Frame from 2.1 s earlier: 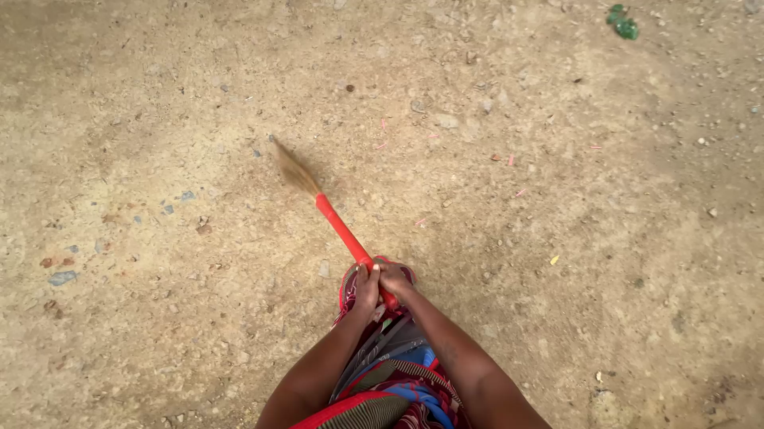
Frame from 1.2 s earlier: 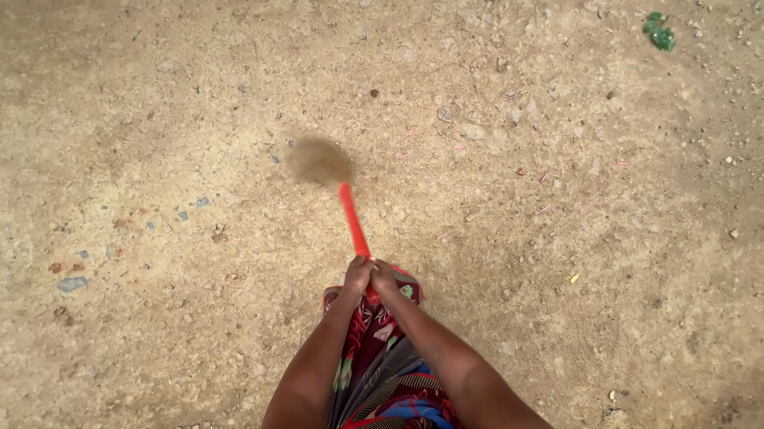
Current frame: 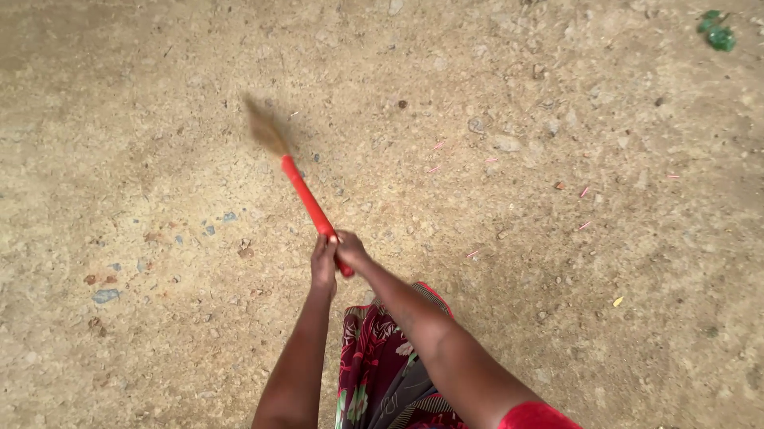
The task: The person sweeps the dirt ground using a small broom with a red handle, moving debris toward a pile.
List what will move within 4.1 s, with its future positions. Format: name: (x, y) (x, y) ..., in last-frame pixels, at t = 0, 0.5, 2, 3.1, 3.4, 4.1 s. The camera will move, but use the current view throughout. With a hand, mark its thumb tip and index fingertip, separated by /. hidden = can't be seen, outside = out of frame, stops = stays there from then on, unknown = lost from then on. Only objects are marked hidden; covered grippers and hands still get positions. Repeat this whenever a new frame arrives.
small grass broom with red handle: (300, 186) (396, 189) (460, 205) (443, 177) (451, 152) (473, 147)
left hand: (333, 239)/(325, 234) (372, 260)/(372, 249) (465, 271)/(456, 259) (449, 225)/(446, 226) (437, 228)/(433, 218) (441, 206)/(444, 203)
right hand: (333, 242)/(328, 237) (371, 259)/(370, 250) (457, 273)/(451, 265) (449, 224)/(434, 230) (433, 228)/(433, 217) (446, 212)/(447, 206)

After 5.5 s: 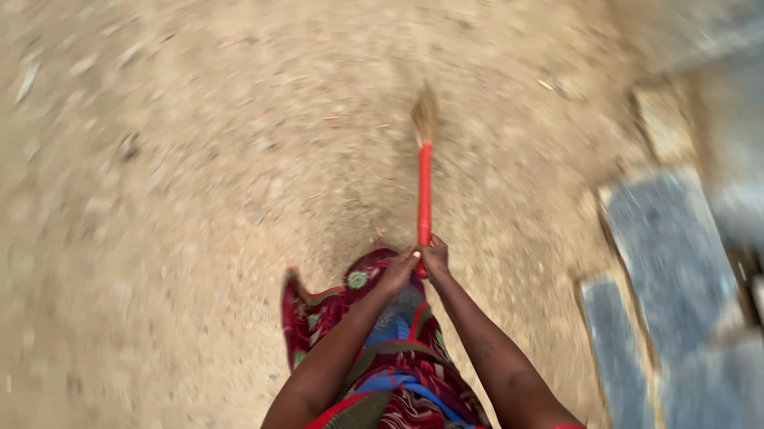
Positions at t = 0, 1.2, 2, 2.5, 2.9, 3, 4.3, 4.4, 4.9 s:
small grass broom with red handle: (425, 181) (550, 177) (588, 162) (554, 104) (535, 92) (531, 83) (577, 36) (600, 32) (572, 1)
left hand: (419, 252)/(420, 244) (515, 239)/(505, 229) (552, 196)/(546, 194) (548, 174)/(536, 178) (560, 156)/(545, 166) (564, 155)/(549, 165) (612, 102)/(591, 102) (616, 95)/(598, 94) (598, 56)/(587, 62)
right hand: (417, 244)/(422, 233) (512, 238)/(516, 230) (540, 187)/(540, 190) (535, 185)/(545, 169) (541, 166)/(544, 159) (545, 166)/(549, 155) (587, 104)/(587, 98) (593, 93)/(592, 91) (589, 63)/(580, 56)

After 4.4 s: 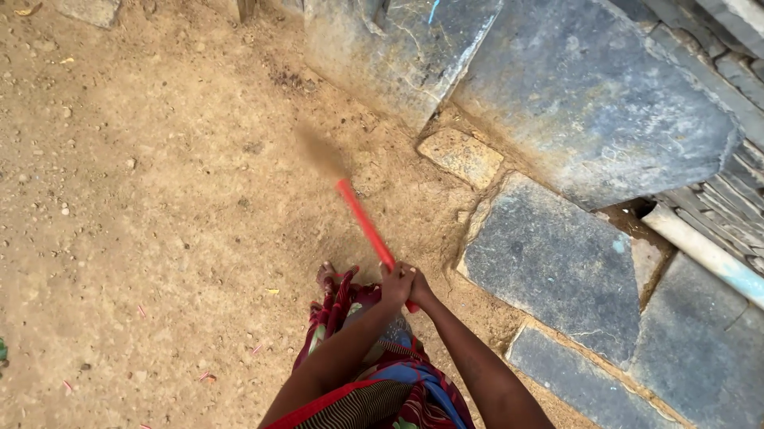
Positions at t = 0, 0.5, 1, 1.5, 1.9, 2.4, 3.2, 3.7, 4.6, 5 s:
small grass broom with red handle: (359, 213) (315, 206) (316, 193) (321, 163) (319, 154) (286, 170) (288, 102) (274, 121) (300, 102) (283, 102)
left hand: (411, 266)/(400, 260) (371, 242)/(369, 243) (366, 228)/(365, 232) (348, 204)/(349, 203) (345, 210)/(343, 207) (334, 200)/(337, 201) (304, 149)/(316, 156) (313, 152)/(324, 157) (326, 143)/(333, 146) (328, 141)/(334, 146)
right hand: (390, 280)/(390, 272) (368, 252)/(358, 244) (363, 233)/(354, 229) (341, 203)/(337, 201) (341, 212)/(339, 199) (337, 214)/(330, 204) (317, 164)/(316, 146) (326, 166)/(322, 151) (324, 144)/(319, 145) (327, 148)/(322, 139)

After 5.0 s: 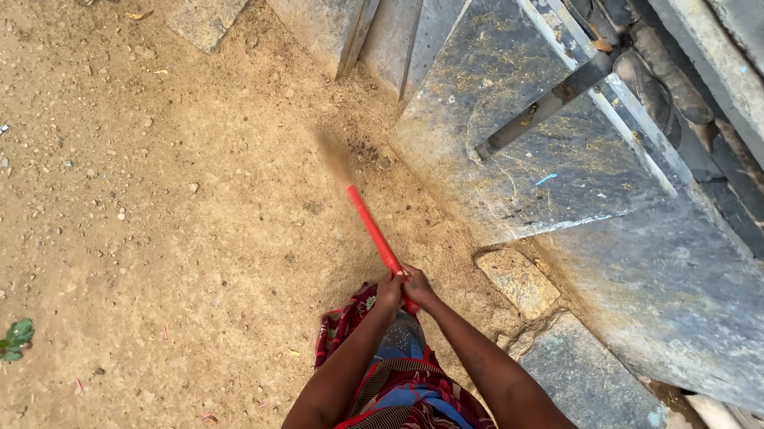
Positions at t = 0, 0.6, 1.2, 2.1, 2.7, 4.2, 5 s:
small grass broom with red handle: (365, 217) (349, 215) (345, 187) (309, 121) (276, 116) (328, 171) (328, 195)
left hand: (400, 272)/(403, 272) (384, 262)/(385, 260) (383, 231)/(380, 229) (331, 152)/(343, 156) (300, 145)/(312, 146) (323, 112)/(330, 125) (323, 150)/(325, 150)
right hand: (397, 280)/(393, 263) (383, 268)/(378, 254) (393, 247)/(386, 222) (324, 162)/(323, 163) (295, 145)/(295, 148) (331, 109)/(337, 115) (333, 133)/(340, 144)

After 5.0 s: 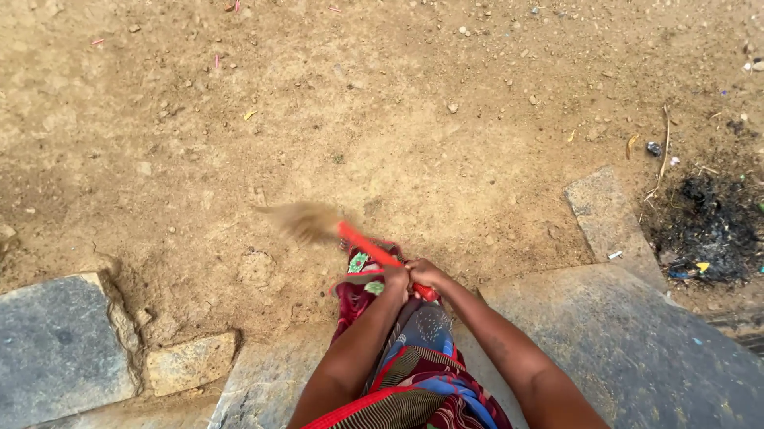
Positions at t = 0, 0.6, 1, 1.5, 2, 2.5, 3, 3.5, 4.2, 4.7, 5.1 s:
small grass broom with red handle: (358, 241) (290, 233) (381, 191) (267, 201) (262, 136) (291, 142) (231, 156) (189, 118) (238, 159) (233, 213) (335, 192)
left hand: (402, 260)/(403, 259) (358, 259)/(344, 253) (377, 228)/(381, 221) (319, 223)/(311, 222) (301, 192)/(293, 178) (303, 193)/(293, 182) (266, 185)/(255, 186) (249, 166)/(240, 159) (257, 203)/(256, 198) (309, 241)/(301, 238) (387, 223)/(371, 220)
right hand: (410, 280)/(397, 280) (357, 269)/(344, 259) (363, 233)/(360, 235) (324, 229)/(317, 230) (296, 193)/(290, 192) (297, 200)/(296, 199) (267, 195)/(267, 201) (249, 169)/(239, 168) (262, 200)/(260, 200) (305, 236)/(294, 230) (380, 226)/(374, 223)

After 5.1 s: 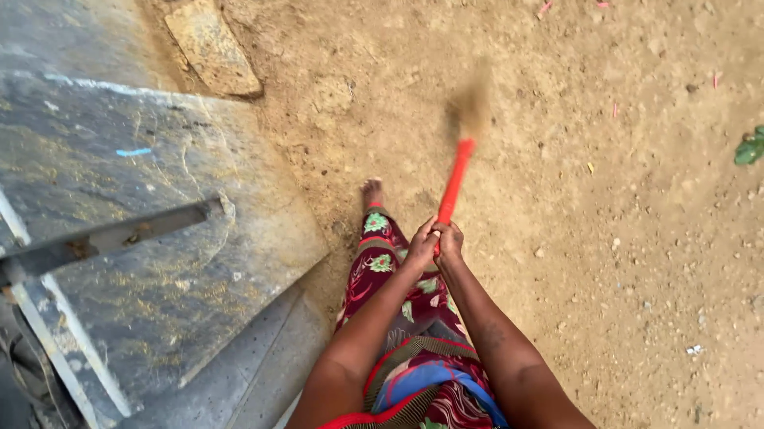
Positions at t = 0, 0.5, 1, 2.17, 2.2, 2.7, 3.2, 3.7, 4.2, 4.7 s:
small grass broom with red handle: (458, 168) (418, 193) (439, 177) (505, 241) (513, 246) (533, 168) (567, 127) (528, 36) outside (564, 12)
left hand: (439, 231)/(435, 212) (420, 282)/(423, 260) (419, 231)/(428, 224) (499, 284)/(495, 277) (500, 284)/(497, 277) (498, 223)/(499, 217) (503, 146)/(507, 151) (500, 68)/(497, 83) (499, 36)/(500, 32) (510, 20)/(515, 28)
right hand: (434, 224)/(434, 216) (415, 269)/(415, 256) (421, 231)/(418, 221) (490, 280)/(479, 276) (494, 280)/(483, 277) (498, 221)/(494, 214) (502, 152)/(502, 152) (494, 80)/(486, 79) (489, 48)/(489, 43) (497, 42)/(493, 48)

